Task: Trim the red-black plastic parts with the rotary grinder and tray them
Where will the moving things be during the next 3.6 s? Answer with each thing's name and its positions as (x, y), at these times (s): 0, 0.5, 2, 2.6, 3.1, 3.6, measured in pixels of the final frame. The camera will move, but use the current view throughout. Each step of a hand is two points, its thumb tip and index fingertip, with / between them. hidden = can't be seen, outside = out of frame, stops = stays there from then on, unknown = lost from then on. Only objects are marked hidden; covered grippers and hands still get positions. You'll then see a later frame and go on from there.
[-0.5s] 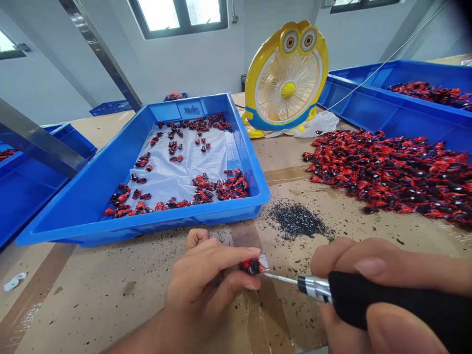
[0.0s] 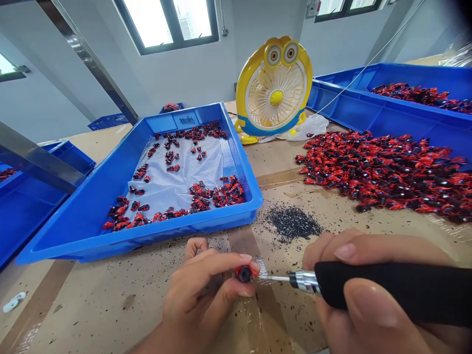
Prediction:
black rotary grinder: (383, 285) (369, 296) (372, 310) (392, 294) (369, 306) (365, 303)
small red-black plastic part: (245, 273) (246, 273) (246, 277) (249, 275) (252, 277) (252, 279)
left hand: (253, 279)/(250, 264) (257, 284)/(252, 266) (252, 285)/(254, 266) (258, 286)/(254, 266) (258, 281)/(258, 270) (259, 286)/(262, 271)
right hand: (346, 270)/(346, 264) (299, 269)/(315, 258) (299, 281)/(309, 271) (328, 268)/(334, 261) (312, 268)/(307, 276) (299, 279)/(303, 269)

